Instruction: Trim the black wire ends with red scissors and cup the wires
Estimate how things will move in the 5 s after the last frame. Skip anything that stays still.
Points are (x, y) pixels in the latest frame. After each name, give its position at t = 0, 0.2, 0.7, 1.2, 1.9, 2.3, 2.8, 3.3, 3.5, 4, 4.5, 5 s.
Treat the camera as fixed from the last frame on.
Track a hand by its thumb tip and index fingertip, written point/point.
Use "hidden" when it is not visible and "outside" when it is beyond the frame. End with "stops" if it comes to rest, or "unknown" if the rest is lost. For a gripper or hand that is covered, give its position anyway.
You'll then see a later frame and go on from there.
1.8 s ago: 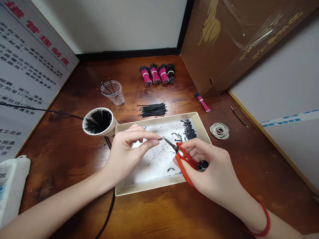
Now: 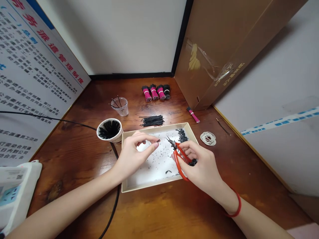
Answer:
red scissors: (179, 153) (178, 154) (177, 154) (175, 155) (175, 157) (175, 158) (175, 157) (183, 146) (181, 150) (177, 159) stops
short black wire: (157, 141) (156, 142) (157, 143) (157, 143) (157, 143) (157, 143) (157, 143) (153, 156) (156, 164) (153, 146) stops
left hand: (158, 143)/(160, 143) (159, 143)/(159, 143) (159, 145)/(159, 145) (158, 144)/(160, 143) (158, 145)/(159, 144) (158, 146)/(160, 144) (158, 145)/(159, 144) (161, 148)/(160, 148) (165, 154)/(164, 156) (158, 147)/(162, 147) stops
right hand: (175, 153)/(177, 152) (176, 154)/(177, 153) (176, 154)/(176, 153) (174, 157)/(175, 154) (174, 159)/(175, 157) (174, 160)/(174, 157) (174, 157)/(175, 157) (173, 147)/(177, 144) (167, 153)/(175, 146) (179, 160)/(176, 154) stops

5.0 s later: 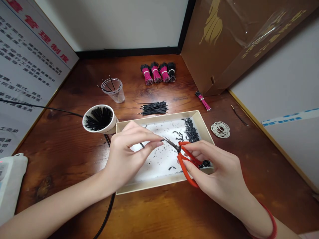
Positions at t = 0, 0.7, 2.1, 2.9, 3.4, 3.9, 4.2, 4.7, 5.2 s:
red scissors: (183, 155) (188, 148) (190, 153) (213, 152) (216, 156) (212, 153) (211, 153) (229, 143) (254, 141)
short black wire: (155, 141) (152, 145) (151, 149) (155, 162) (156, 170) (153, 173) (151, 174) (151, 159) (160, 102)
left hand: (161, 142)/(166, 142) (161, 133)/(158, 137) (166, 143)/(160, 140) (168, 152)/(165, 151) (172, 158)/(169, 161) (174, 161)/(167, 163) (175, 161)/(164, 163) (170, 143)/(162, 157) (159, 103)/(161, 107)
right hand: (185, 157)/(183, 153) (190, 149)/(189, 146) (186, 154)/(188, 148) (206, 152)/(188, 143) (213, 145)/(177, 148) (211, 143)/(178, 152) (210, 147)/(181, 154) (228, 138)/(201, 136) (252, 136)/(226, 139)

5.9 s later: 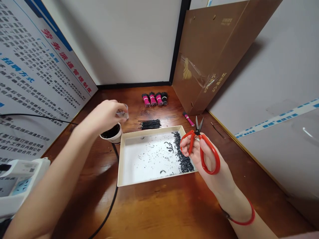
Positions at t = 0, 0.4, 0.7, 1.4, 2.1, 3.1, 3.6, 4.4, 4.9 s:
red scissors: (200, 140) (199, 139) (198, 140) (189, 139) (172, 145) (166, 153) stops
short black wire: hidden hidden (113, 125) (165, 138) (150, 137) (143, 141) (144, 141) (147, 141) (147, 141)
left hand: (125, 118)/(128, 116) (116, 127)/(118, 125) (113, 121)/(117, 123) (159, 141)/(157, 140) (152, 139)/(150, 142) (151, 141)/(152, 139) stops
right hand: (197, 138)/(192, 144) (197, 135)/(192, 143) (197, 133)/(193, 142) (173, 135)/(179, 139) (156, 146)/(168, 142) (166, 156)/(164, 150) stops

